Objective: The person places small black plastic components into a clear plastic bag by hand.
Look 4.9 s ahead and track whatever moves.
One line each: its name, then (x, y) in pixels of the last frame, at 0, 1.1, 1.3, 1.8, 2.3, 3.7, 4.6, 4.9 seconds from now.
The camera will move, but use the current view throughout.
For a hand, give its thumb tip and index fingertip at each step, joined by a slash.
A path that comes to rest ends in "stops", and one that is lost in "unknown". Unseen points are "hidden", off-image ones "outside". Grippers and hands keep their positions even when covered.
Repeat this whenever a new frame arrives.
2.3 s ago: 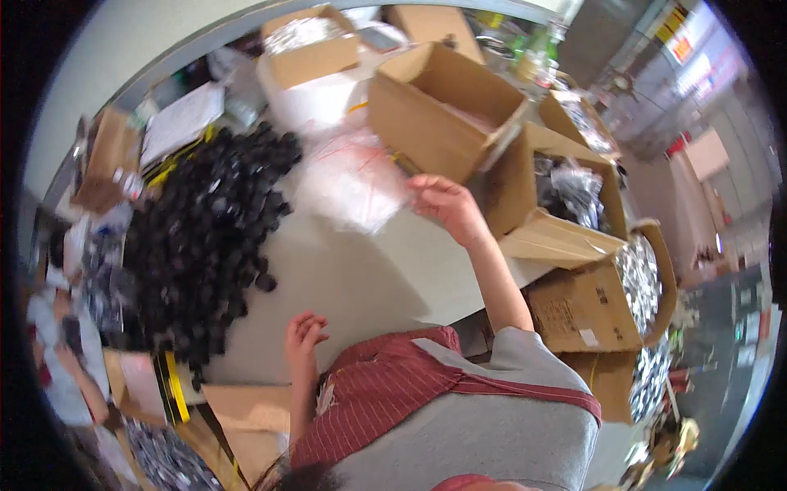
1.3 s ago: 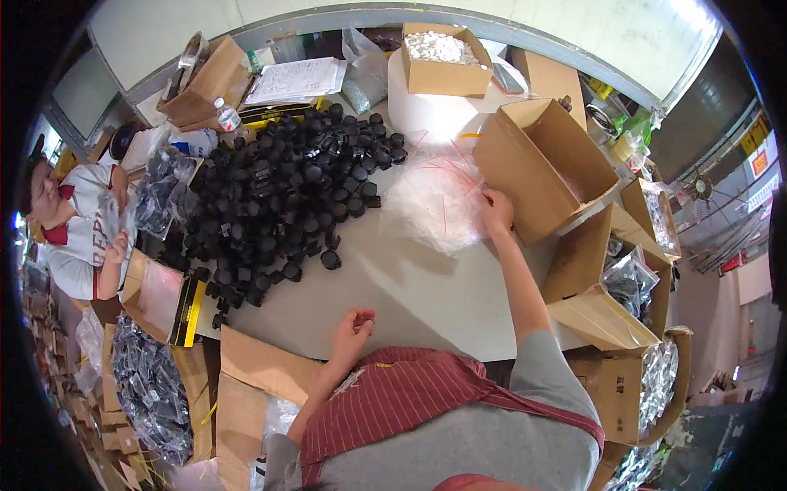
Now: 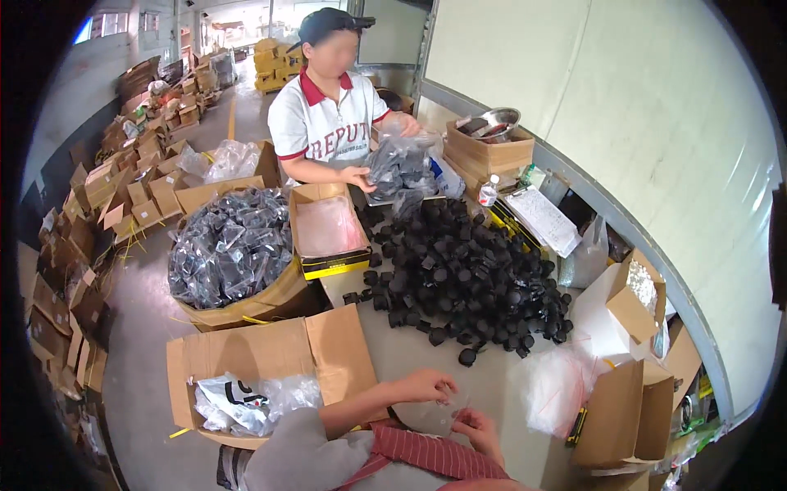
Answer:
small clear zip bag: (445, 411) (451, 412) (452, 410) (443, 379) (452, 391) (410, 344) (396, 363) (396, 364)
black plastic caster wheel: hidden hidden hidden hidden hidden hidden (452, 399) (431, 400)
left hand: (446, 397)/(456, 386) (456, 412)/(449, 418) (455, 408)/(450, 416) (447, 406)/(445, 400) (436, 400)/(446, 383) (401, 383)/(403, 377) (411, 385)/(406, 381) (402, 382)/(397, 378)
right hand: (455, 424)/(454, 416) (451, 422)/(445, 421) (453, 412)/(448, 418) (465, 411)/(470, 396) (458, 400)/(458, 389) (461, 396)/(459, 381) (466, 400)/(446, 392) (438, 403)/(429, 399)

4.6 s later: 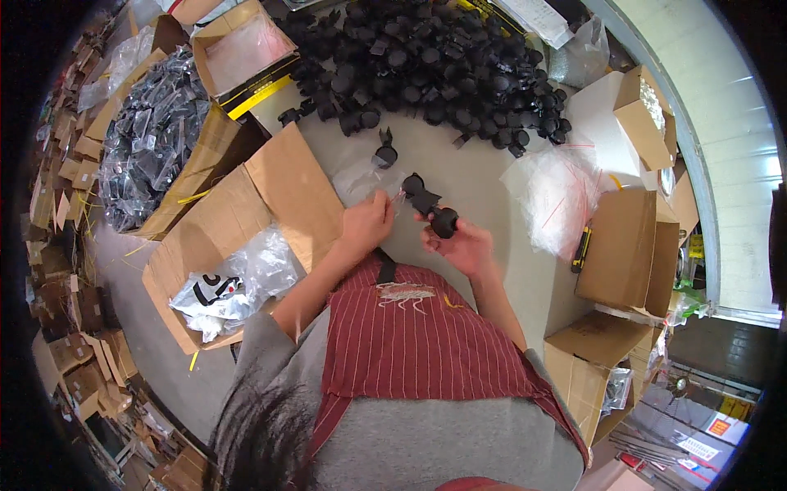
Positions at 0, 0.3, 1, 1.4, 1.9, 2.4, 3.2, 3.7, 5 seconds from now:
small clear zip bag: (366, 183) (367, 184) (372, 186) (372, 172) (370, 178) (381, 179) (379, 182) (387, 183) (380, 180)
black plastic caster wheel: (443, 221) (416, 224) (406, 218) (415, 227) (416, 218) (422, 228) (413, 234) (422, 228) (410, 226)
left hand: (390, 206)/(383, 203) (378, 204)/(371, 201) (384, 212)/(389, 195) (381, 209)/(379, 193) (383, 214)/(382, 202) (392, 219)/(394, 204) (395, 219)/(398, 201) (401, 222)/(409, 200) (405, 207)/(406, 194)
right hand: (460, 221)/(434, 211) (427, 228)/(414, 223) (407, 223)/(410, 207) (417, 229)/(419, 205) (426, 226)/(431, 227) (431, 233)/(431, 231) (407, 208)/(420, 216) (410, 240)/(422, 215) (407, 241)/(412, 212)

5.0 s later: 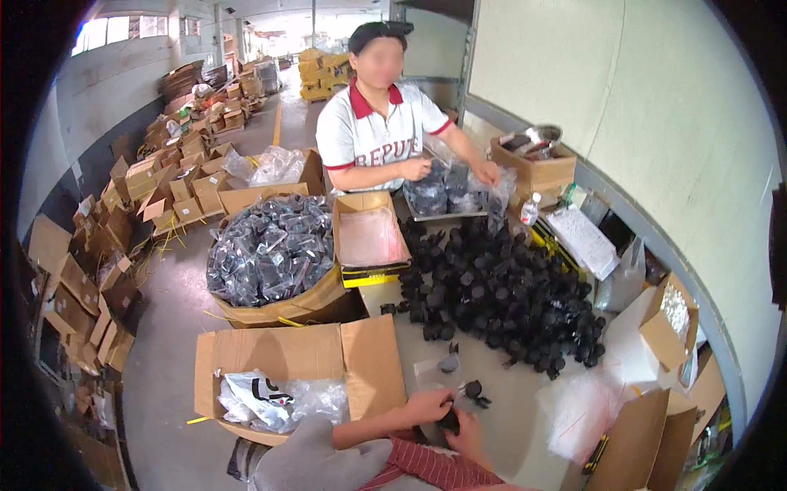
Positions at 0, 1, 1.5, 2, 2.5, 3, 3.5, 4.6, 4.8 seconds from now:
small clear zip bag: (438, 378) (443, 375) (436, 378) (439, 376) (436, 393) (430, 401) (431, 411) (456, 413) (457, 412)
black plastic caster wheel: (449, 420) (446, 404) (446, 397) (439, 388) hidden hidden hidden (453, 396) (455, 395)
left hand: (450, 404)/(454, 394) (434, 408)/(428, 403) (435, 409)/(433, 403) (434, 402)/(428, 397) (440, 388)/(434, 386) (423, 392)/(422, 385) (437, 402)/(433, 395) (439, 407)/(438, 402) (444, 394)/(446, 384)
right hand: (442, 430)/(454, 409) (438, 414)/(454, 405) (445, 411)/(452, 403) (443, 419)/(442, 403) (439, 407)/(437, 402) (426, 420)/(421, 412) (429, 409)/(425, 400) (479, 425)/(476, 419) (477, 427)/(476, 421)

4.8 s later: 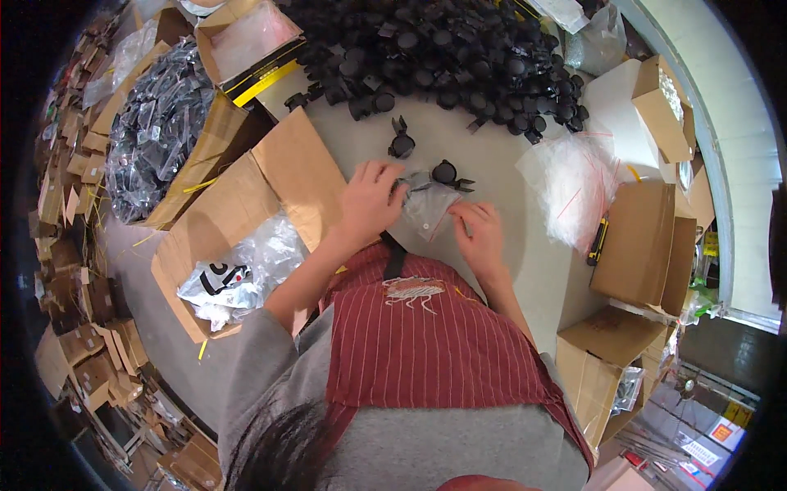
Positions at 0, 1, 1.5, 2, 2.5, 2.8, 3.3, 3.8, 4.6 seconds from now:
small clear zip bag: (427, 205) (386, 188) (395, 190) (398, 193) (396, 190) (399, 196) (407, 198) (410, 196) (403, 199)
black plastic caster wheel: (417, 183) (376, 174) (380, 181) (380, 184) (381, 184) (386, 189) stops
black plastic caster wheel: (449, 174) (474, 207) (442, 221) (430, 222) (435, 216) (436, 218) (438, 222) (422, 195) (411, 195)
left hand: (402, 186)/(401, 172) (381, 222)/(375, 211) (413, 214)/(402, 209) (410, 218)/(403, 210) (409, 222)/(414, 200) (419, 225)/(421, 200) (426, 226)/(427, 206) (428, 229)/(434, 204) (426, 235)/(439, 207)
right hand: (458, 219)/(453, 211) (475, 225)/(473, 198) (455, 203)/(425, 207) (426, 221)/(425, 225) (438, 221)/(444, 222) (451, 208)/(440, 213) (436, 226)/(436, 231) (436, 212)/(426, 214) (424, 216)/(418, 222)

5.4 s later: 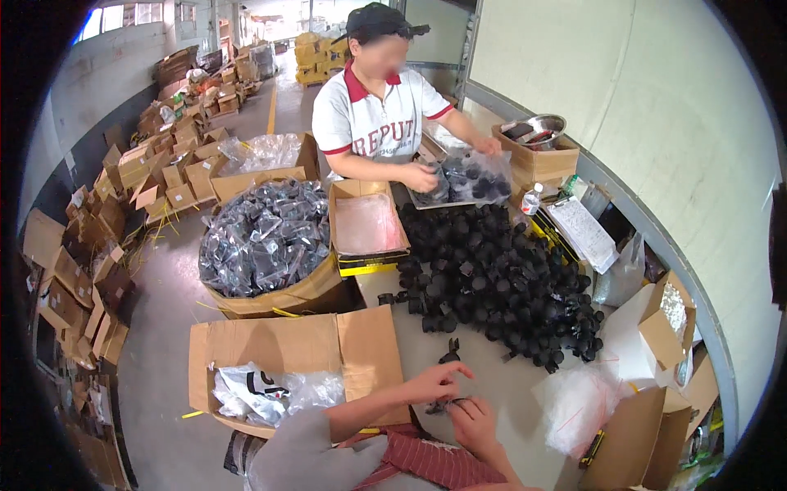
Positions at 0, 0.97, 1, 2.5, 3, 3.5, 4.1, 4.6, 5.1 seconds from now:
small clear zip bag: (444, 403) (456, 418) (455, 420) (448, 415) (452, 409) (464, 410) (520, 404) (527, 396) (533, 405)
left hand: (457, 392)/(470, 377) (455, 414)/(457, 409) (454, 412)/(455, 408) (453, 396)/(454, 395) (454, 396)/(454, 393) (468, 394)/(465, 395) (509, 368)/(510, 366) (532, 383)/(535, 381) (540, 386)/(543, 384)
right hand: (455, 415)/(450, 408) (468, 425)/(472, 422) (468, 425)/(473, 422) (456, 412)/(466, 407) (461, 405)/(467, 404) (472, 419)/(478, 417) (549, 416)/(555, 419) (534, 399)/(550, 392) (540, 400)/(554, 395)

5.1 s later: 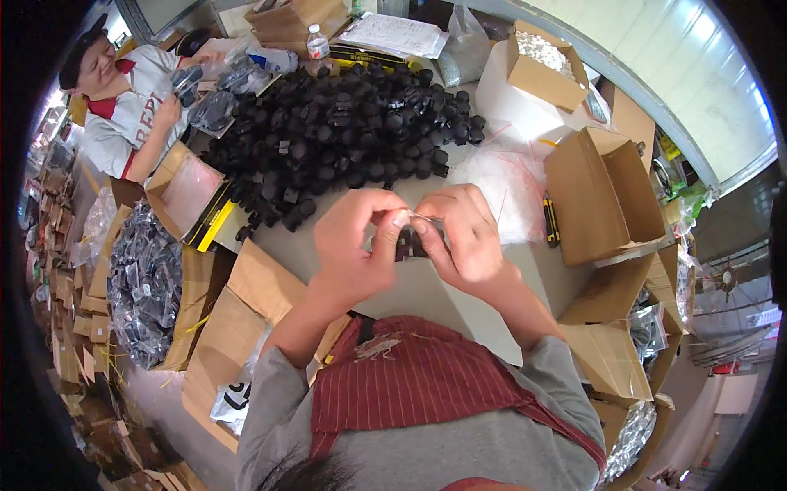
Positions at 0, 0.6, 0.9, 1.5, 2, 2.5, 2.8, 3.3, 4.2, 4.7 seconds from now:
left hand: (400, 213)/(401, 210) (404, 206)/(397, 202) (409, 206)/(404, 198) (396, 210)/(399, 208) (395, 217)/(395, 212) (406, 213)/(402, 208) (400, 211)/(398, 209) (401, 214)/(401, 212) (379, 206)/(381, 205) (359, 208)/(362, 204)
right hand: (419, 226)/(427, 212) (426, 206)/(428, 200) (430, 201)/(427, 197) (415, 220)/(419, 211) (423, 235)/(418, 225) (420, 218)/(417, 213) (418, 211)/(415, 210) (418, 220)/(418, 217) (463, 240)/(463, 235) (462, 220)/(464, 215)

